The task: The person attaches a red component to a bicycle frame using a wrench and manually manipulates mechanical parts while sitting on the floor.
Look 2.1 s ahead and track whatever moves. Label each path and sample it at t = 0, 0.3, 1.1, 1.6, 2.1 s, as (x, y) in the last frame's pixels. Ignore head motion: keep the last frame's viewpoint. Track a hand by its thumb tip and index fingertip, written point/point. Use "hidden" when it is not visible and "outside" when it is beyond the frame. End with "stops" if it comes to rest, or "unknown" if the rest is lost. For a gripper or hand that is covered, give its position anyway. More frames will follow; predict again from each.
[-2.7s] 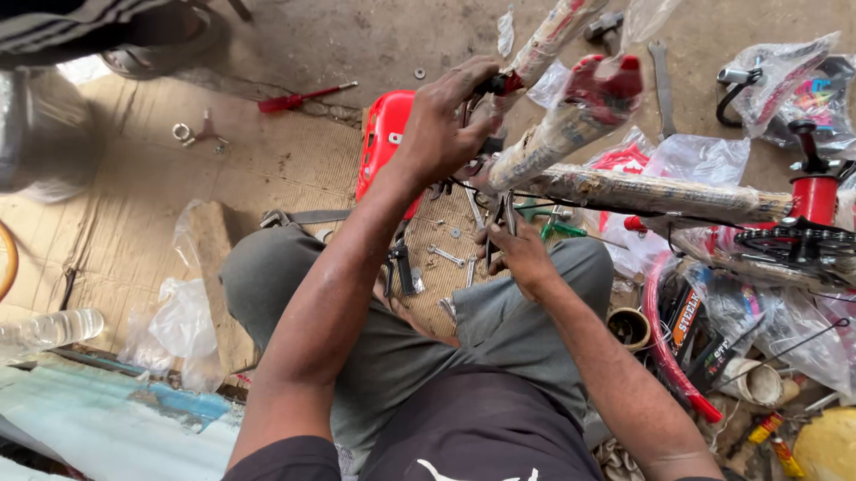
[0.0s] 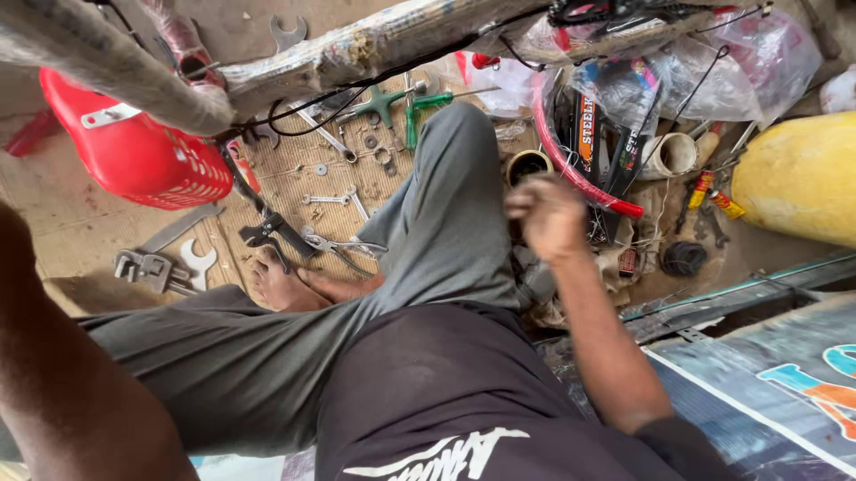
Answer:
red plastic-wrapped mudguard: (555, 154) (555, 154) (710, 213) (514, 15) outside
right hand: (540, 184)/(533, 193) (593, 203)/(576, 211) (792, 178)/(802, 182) outside outside

